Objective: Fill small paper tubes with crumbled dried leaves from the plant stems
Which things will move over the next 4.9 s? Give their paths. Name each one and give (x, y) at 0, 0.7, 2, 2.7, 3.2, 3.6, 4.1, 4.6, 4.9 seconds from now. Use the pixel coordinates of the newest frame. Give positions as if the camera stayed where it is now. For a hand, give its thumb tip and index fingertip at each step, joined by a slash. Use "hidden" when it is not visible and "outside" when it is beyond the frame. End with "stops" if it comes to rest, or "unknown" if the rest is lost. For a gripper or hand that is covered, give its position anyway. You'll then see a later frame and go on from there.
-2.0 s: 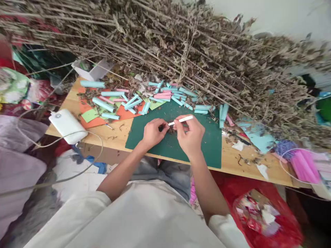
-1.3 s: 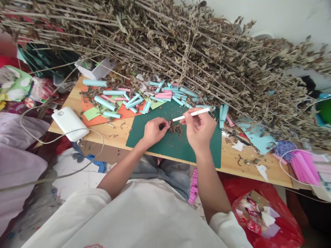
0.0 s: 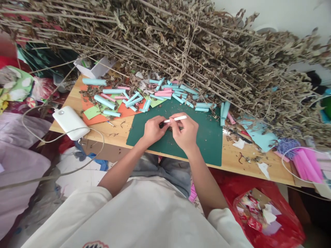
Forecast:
white pen-like rod: (176, 119) (183, 119) (177, 117) (181, 118) (184, 119) (181, 117) (194, 112) (205, 118) (206, 123)
pink paper tube: (164, 121) (166, 122) (167, 122) (167, 121) (168, 121) (167, 122) (168, 121) (168, 121) (161, 109)
left hand: (168, 123)/(166, 125) (168, 124)/(168, 124) (168, 123)/(166, 125) (168, 124)/(167, 125) (168, 124)/(167, 125) (168, 124)/(167, 125) (168, 124)/(167, 125) (169, 123)/(168, 123) (162, 110)/(164, 105)
right hand: (172, 119)/(170, 121) (178, 119)/(177, 119) (172, 118)/(171, 119) (178, 118)/(176, 119) (179, 118)/(178, 119) (177, 116)/(177, 118) (187, 112)/(184, 114) (201, 117)/(197, 117) (203, 124)/(203, 123)

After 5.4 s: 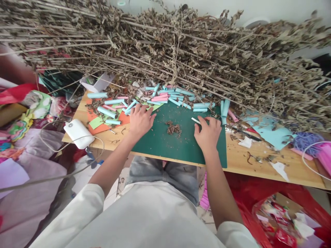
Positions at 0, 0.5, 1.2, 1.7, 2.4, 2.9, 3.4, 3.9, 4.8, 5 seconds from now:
pink paper tube: (153, 119) (148, 125) (168, 111) (176, 109) (177, 108) (174, 110) stops
light blue paper tube: hidden hidden (143, 112) (158, 117) (160, 121) (160, 121) (165, 117) (170, 120) stops
left hand: (154, 114)/(155, 109) (156, 101)/(159, 100) (148, 116)/(144, 112) (160, 119)/(159, 116) (162, 124)/(161, 121) (162, 123)/(160, 121) (167, 119)/(167, 117) (171, 123)/(173, 120) stops
right hand: (197, 124)/(197, 117) (182, 130)/(180, 126) (172, 114)/(170, 113) (181, 111)/(178, 110) (180, 107)/(181, 105) (178, 120)/(176, 117) (175, 121)/(173, 120) (177, 122)/(175, 124) (179, 121)/(179, 122) (173, 123)/(173, 122)

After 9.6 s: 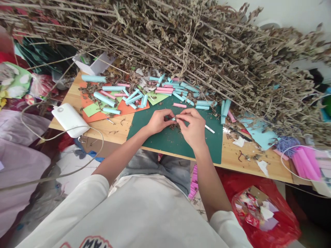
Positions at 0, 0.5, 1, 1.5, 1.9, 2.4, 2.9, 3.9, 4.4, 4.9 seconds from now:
light blue paper tube: (173, 119) (173, 119) (173, 119) (172, 118) (170, 116) (170, 117) (170, 117) (164, 111) (160, 105) (169, 110)
left hand: (177, 122)/(174, 120) (176, 121)/(174, 120) (177, 121)/(174, 120) (176, 120)/(173, 118) (175, 118)/(170, 116) (172, 119)/(169, 117) (173, 119)/(169, 118) (172, 110)/(160, 109) (164, 103)/(160, 102) (172, 112)/(171, 109)
right hand: (179, 119)/(175, 118) (175, 120)/(174, 120) (179, 120)/(175, 115) (176, 117)/(173, 116) (175, 113)/(171, 115) (174, 118)/(172, 108) (173, 116)/(172, 116) (172, 120)/(170, 121) (171, 117)/(170, 116) (182, 118)/(176, 117)

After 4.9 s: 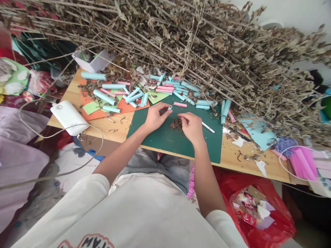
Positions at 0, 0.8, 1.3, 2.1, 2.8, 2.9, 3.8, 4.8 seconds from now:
white pen-like rod: (203, 124) (203, 124) (203, 124) (203, 124) (203, 124) (203, 124) (203, 124) (196, 112)
light blue paper tube: (170, 109) (172, 115) stops
left hand: (173, 111)/(171, 108) (176, 119)/(172, 115) (172, 117)/(172, 116) (174, 117)/(171, 116) (171, 116)/(171, 115) (173, 116)/(171, 115) (173, 116)/(171, 116) (176, 118)/(171, 116)
right hand: (183, 118)/(176, 116) (182, 110)/(180, 108) (176, 116)/(173, 115) (175, 115)/(170, 115) (172, 114)/(171, 114) (175, 113)/(173, 112) (174, 119)/(171, 116) (201, 110)/(201, 109)

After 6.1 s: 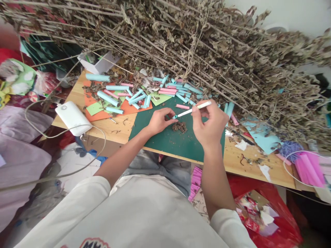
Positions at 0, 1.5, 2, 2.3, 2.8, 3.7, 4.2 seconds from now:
white pen-like rod: (194, 110) (179, 112) (180, 113) (184, 111) (188, 111) (183, 111) (183, 111)
right hand: (194, 108)/(192, 108) (179, 114)/(177, 115) (180, 113)/(177, 114) (183, 111)/(180, 112) (189, 110)/(186, 111) (180, 113)/(177, 114) (180, 112)/(177, 112)

